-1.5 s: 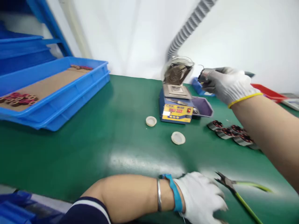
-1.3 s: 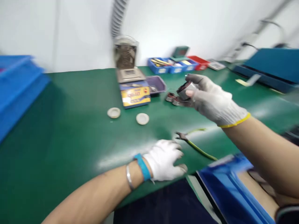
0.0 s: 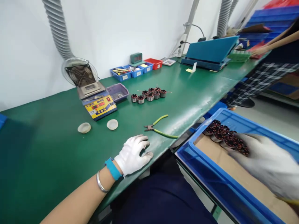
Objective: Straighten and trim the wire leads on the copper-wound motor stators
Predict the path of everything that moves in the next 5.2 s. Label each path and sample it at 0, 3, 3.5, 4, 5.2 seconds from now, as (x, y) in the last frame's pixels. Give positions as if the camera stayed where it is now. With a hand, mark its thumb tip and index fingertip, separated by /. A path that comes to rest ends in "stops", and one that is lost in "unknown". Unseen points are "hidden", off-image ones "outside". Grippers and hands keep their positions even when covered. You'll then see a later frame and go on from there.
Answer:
copper-wound motor stator: hidden (128, 149) (136, 152) (141, 146) (127, 132)
left hand: (151, 152)/(150, 145) (123, 126)/(121, 124) (134, 131)/(136, 127) unknown

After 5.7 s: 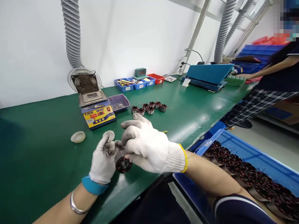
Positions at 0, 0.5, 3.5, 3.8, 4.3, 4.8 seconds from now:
copper-wound motor stator: (123, 162) (124, 149) (133, 141) (130, 146) (132, 144) (139, 131)
left hand: (116, 136)/(119, 138) (121, 138)/(124, 139) (117, 143)/(118, 134) (126, 140)/(123, 142) (125, 137)/(120, 150) (129, 145)/(126, 157)

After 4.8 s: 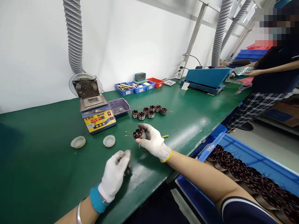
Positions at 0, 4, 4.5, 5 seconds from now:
left hand: (129, 150)/(127, 163) (143, 171)/(139, 164) (142, 172)/(137, 163) (143, 171)/(142, 165)

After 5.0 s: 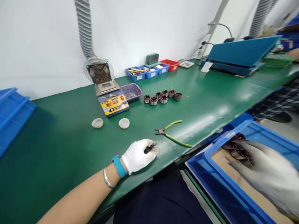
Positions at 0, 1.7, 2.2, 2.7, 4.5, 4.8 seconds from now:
copper-wound motor stator: hidden (145, 146) (147, 148) (146, 148) (147, 146) (140, 137)
left hand: (157, 149)/(155, 145) (144, 131)/(148, 139) (148, 131)/(149, 138) (150, 134)/(154, 142) (151, 131)/(152, 139) (135, 120)/(145, 130)

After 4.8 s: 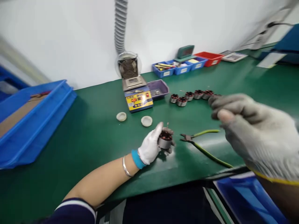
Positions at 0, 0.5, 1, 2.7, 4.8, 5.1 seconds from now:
copper-wound motor stator: (165, 140) (164, 142) (162, 138) (169, 161) (167, 135) (173, 136)
left hand: (162, 120)/(170, 133) (160, 125)/(165, 133) (160, 126)/(159, 129) (167, 127)/(163, 135) (164, 137)/(163, 122) (151, 120)/(150, 124)
right hand: (210, 113)/(212, 119) (175, 138)/(172, 131) (177, 142)/(171, 138) (171, 145)/(172, 148) (162, 140)/(169, 128) (169, 141)/(171, 128)

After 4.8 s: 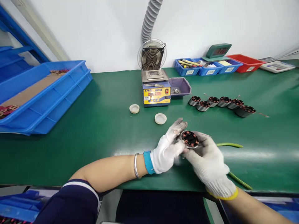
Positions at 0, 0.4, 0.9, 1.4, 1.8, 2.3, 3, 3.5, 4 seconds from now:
copper-wound motor stator: (190, 140) (194, 142) (199, 138) (198, 140) (197, 138) (186, 126) (175, 114) (171, 115) hidden
left hand: (188, 141)/(187, 125) (174, 119)/(172, 123) (186, 138)/(175, 142) (190, 133)/(182, 137) (187, 135)/(181, 137) (168, 114)/(166, 124) (203, 176)/(186, 169) (204, 172)/(202, 158) (204, 172)/(200, 156)
right hand: (182, 144)/(191, 132) (188, 146)/(193, 133) (188, 142)/(196, 132) stops

